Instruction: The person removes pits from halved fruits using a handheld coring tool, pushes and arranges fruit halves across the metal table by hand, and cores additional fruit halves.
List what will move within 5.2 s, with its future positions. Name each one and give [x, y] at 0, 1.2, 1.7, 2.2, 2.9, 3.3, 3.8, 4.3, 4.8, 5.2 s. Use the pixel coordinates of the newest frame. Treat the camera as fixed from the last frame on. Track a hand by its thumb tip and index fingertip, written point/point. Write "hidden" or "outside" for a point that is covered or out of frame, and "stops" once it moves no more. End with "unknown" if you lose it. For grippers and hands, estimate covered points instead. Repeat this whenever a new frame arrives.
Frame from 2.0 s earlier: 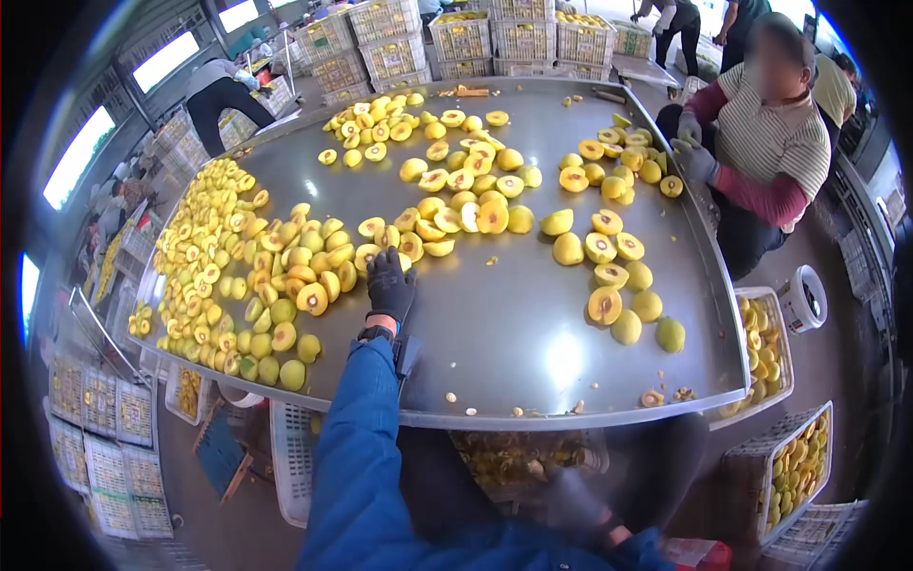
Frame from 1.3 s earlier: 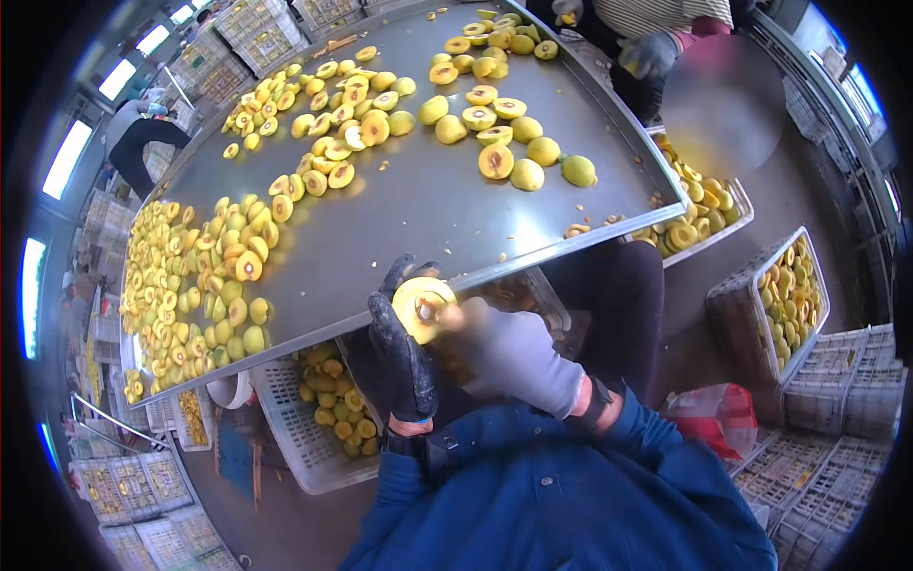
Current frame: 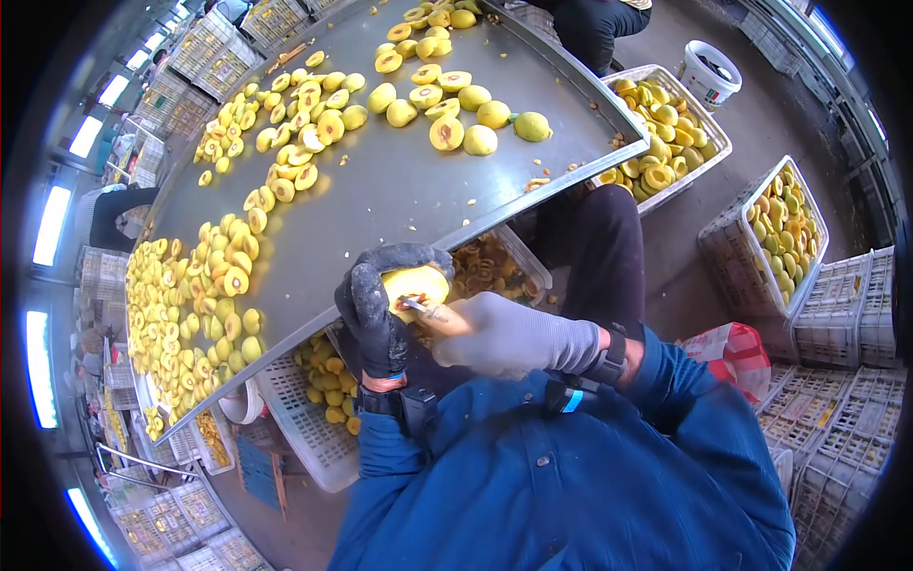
yellow peach half with pit: [281, 190] [281, 190] [281, 190] [377, 221] [415, 231] stops
yellow peach half with pit: [305, 177] [305, 177] [305, 177] [381, 153] [423, 161] stops
bunch of yellow peach halves: [331, 126] [331, 126] [331, 126] [331, 126] [357, 91] [426, 73] [408, 53] [408, 53] hidden hidden
bunch of yellow peach halves: [311, 104] [311, 104] [311, 104] [311, 104] [311, 104] [311, 104] [311, 104] [311, 104] [319, 98] [435, 42]
left hand: [366, 272]/[415, 262] [273, 372]/[261, 368] [274, 172]/[258, 173] [375, 197]/[364, 167] [377, 103]/[363, 81] [430, 80]/[416, 57] [257, 206]/[244, 203] [216, 232]/[204, 231] [306, 99]/[295, 95] [424, 34]/[407, 26]
right hand: [446, 352]/[451, 350] [479, 324]/[472, 310] [474, 316]/[467, 318] [461, 323]/[460, 326] [440, 302]/[430, 293] [448, 316]/[441, 305] [424, 317]/[418, 306] [397, 242]/[393, 228] [455, 181]/[457, 165] [516, 152]/[518, 137]

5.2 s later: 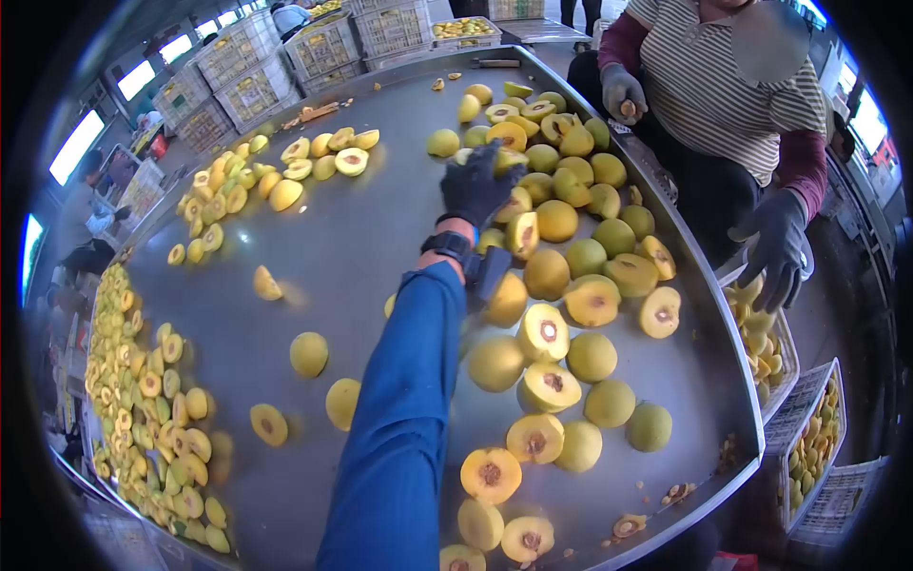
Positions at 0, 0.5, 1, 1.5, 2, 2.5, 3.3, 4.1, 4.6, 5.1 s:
wooden-handled coring tool: hidden hidden hidden outside outside [334, 567] [328, 569] [532, 388] outside outside
bunch of yellow and green peach halves: [174, 421] [174, 421] [279, 429] [342, 424] stops
left hand: [521, 172]/[494, 142] [209, 365]/[182, 348] [250, 416]/[232, 386] [159, 384]/[143, 371] [216, 381]/[204, 363] [192, 489]/[167, 470] [190, 459]/[177, 436] [246, 558]/[196, 534] [197, 525]/[177, 508] [179, 489]/[165, 476]
right hand: [620, 467]/[629, 438] [503, 554]/[502, 521] outside outside outside/[338, 563] outside/[330, 567] outside [584, 424]/[543, 392] outside/[408, 561] outside/[400, 557]

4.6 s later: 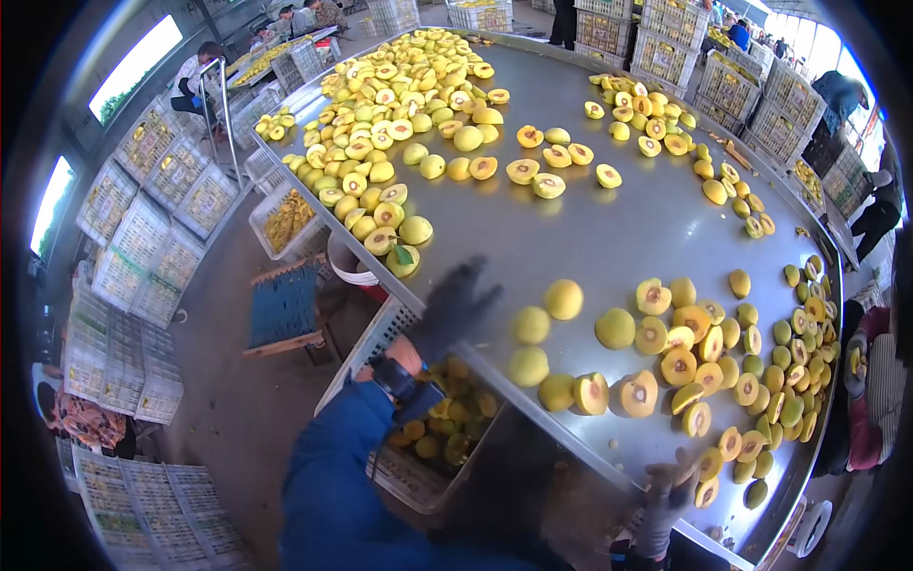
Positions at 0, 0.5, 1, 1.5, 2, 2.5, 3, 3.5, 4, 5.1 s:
wooden-handled coring tool: [682, 464] [684, 463] [680, 475] [688, 477] [729, 527] [723, 527] [736, 520] [712, 537] outside outside
yellow peach half: hidden hidden hidden hidden hidden [698, 421] [709, 427] [701, 526] [684, 563] [657, 553]
bunch of yellow and green peach halves: [668, 350] [668, 350] [689, 362] [719, 435] [727, 444] [727, 458] stops
left hand: [489, 288]/[476, 254] [448, 236]/[432, 211] [657, 356]/[663, 315] [726, 412]/[742, 377] [713, 427]/[733, 393] [696, 433]/[709, 404] [710, 436]/[721, 405] [700, 533]/[709, 503] outside/[687, 558] [645, 560]/[655, 543]
right hand: [679, 468]/[678, 456] [668, 464]/[678, 450] [662, 475]/[679, 459] [676, 482]/[690, 464] [719, 526]/[723, 518] [709, 528]/[711, 524] [718, 522]/[726, 513] [692, 548]/[699, 534] outside outside

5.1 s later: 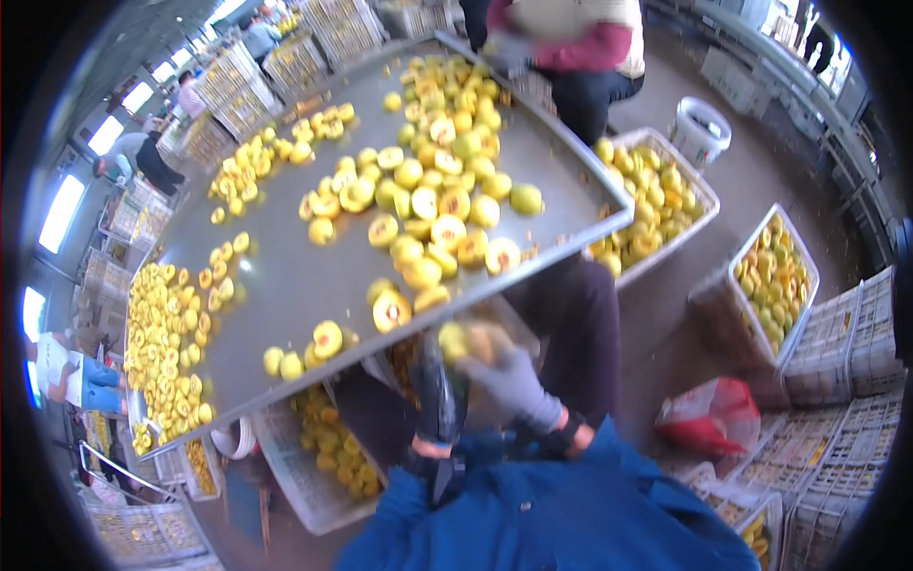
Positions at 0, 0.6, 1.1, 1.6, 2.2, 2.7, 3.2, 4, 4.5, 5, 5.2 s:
wooden-handled coring tool: [481, 343] [480, 319] [469, 327] hidden hidden hidden hidden hidden hidden hidden hidden
yellow peach half: [455, 341] [452, 333] [438, 344] [424, 345] [365, 375] [390, 359] [410, 361] [390, 370] [363, 386] [361, 374] [371, 372]
left hand: [446, 357]/[446, 339] [437, 350]/[434, 319] [456, 359]/[429, 320] [434, 365]/[418, 333] [389, 381]/[370, 345] [323, 351]/[288, 311] [153, 249]/[130, 247] [281, 364]/[256, 342] [346, 401]/[324, 369] [365, 394]/[343, 366] [382, 393]/[358, 366]
right hand: [458, 371]/[467, 332] [471, 331]/[461, 324] [457, 345]/[455, 331] [444, 358]/[441, 354] [410, 358]/[393, 362] [410, 355]/[385, 362] [433, 356]/[418, 359] [401, 366]/[396, 354] [419, 363]/[392, 382] [405, 363]/[398, 372] [389, 392]/[385, 397]

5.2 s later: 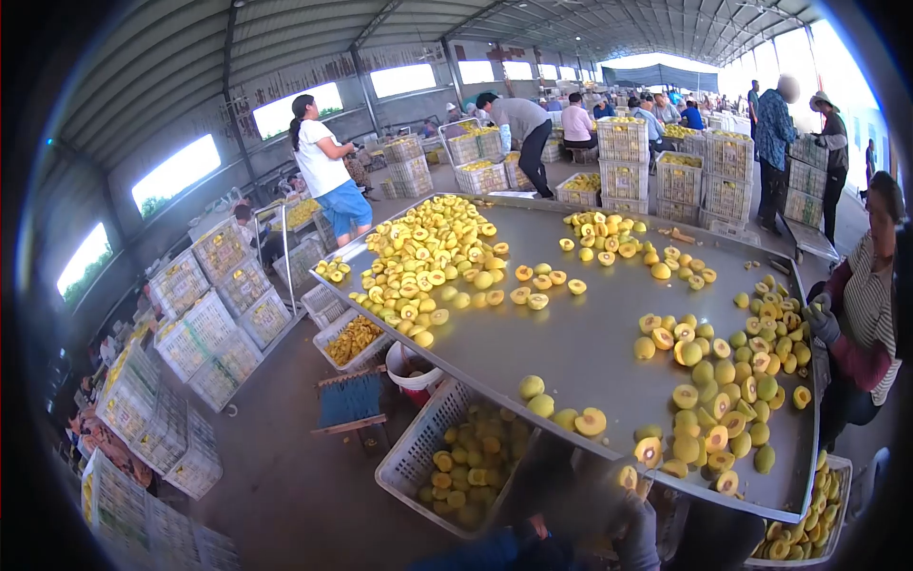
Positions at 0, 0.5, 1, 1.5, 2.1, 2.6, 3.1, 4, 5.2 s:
wooden-handled coring tool: hidden hidden [642, 504] [615, 494] [643, 488] [661, 517] [660, 503] [764, 462] [739, 467]
yellow peach half: [628, 478] [637, 473] [545, 283] [508, 326] [582, 454] [616, 475] [638, 495] hidden hidden
yellow peach half: [675, 468] [675, 468] [675, 468] [675, 468] [675, 468] [675, 468] [675, 468] [689, 443] [720, 461]
left hand: [622, 496]/[620, 466] [633, 487]/[638, 461] [554, 271]/[553, 263] [504, 309]/[516, 308] [580, 442]/[598, 440] [625, 474]/[638, 463] [638, 503]/[650, 483] [696, 457]/[699, 415] [729, 457]/[729, 440]
right hand: [627, 500]/[617, 499] [642, 491]/[629, 496] [625, 513]/[619, 507] [600, 503]/[595, 496] [624, 502]/[631, 486] [634, 529]/[649, 523] [645, 509]/[664, 496] [756, 460]/[754, 460] [728, 469]/[732, 465]

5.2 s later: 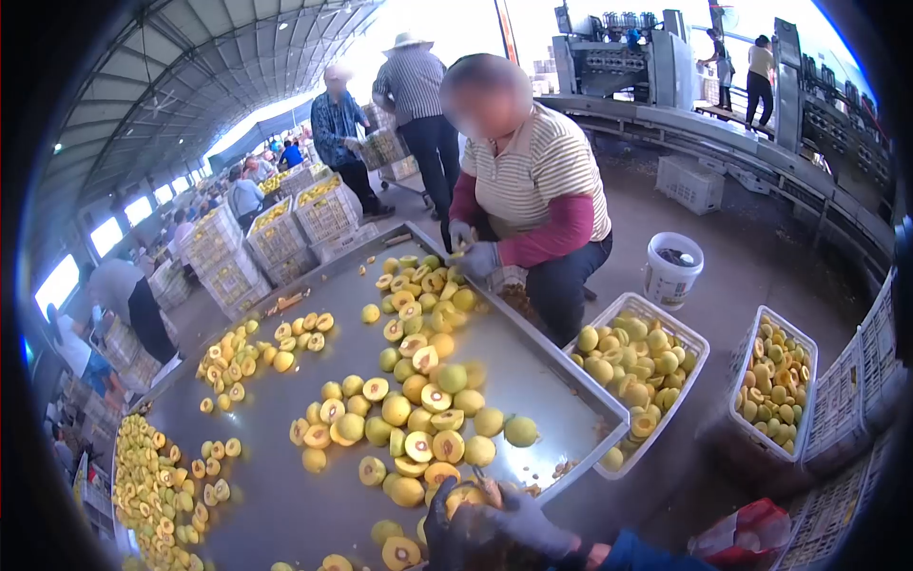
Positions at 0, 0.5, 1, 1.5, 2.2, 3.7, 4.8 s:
wooden-handled coring tool: [489, 491] [484, 493] [488, 484] [462, 560] outside outside outside
yellow peach half: [465, 502] [465, 498] [462, 505] [404, 559] outside outside hidden
greenish-yellow peach half: [387, 534] [387, 534] [387, 534] [387, 534] [387, 534] [387, 534] outside
left hand: [464, 503]/[449, 483] [472, 507]/[466, 486] [443, 501]/[451, 477] [366, 557]/[388, 531] outside outside/[382, 570] outside/[337, 565]
right hand: [476, 512]/[483, 491] [475, 512]/[479, 482] [466, 505]/[467, 495] outside/[462, 551] outside outside outside

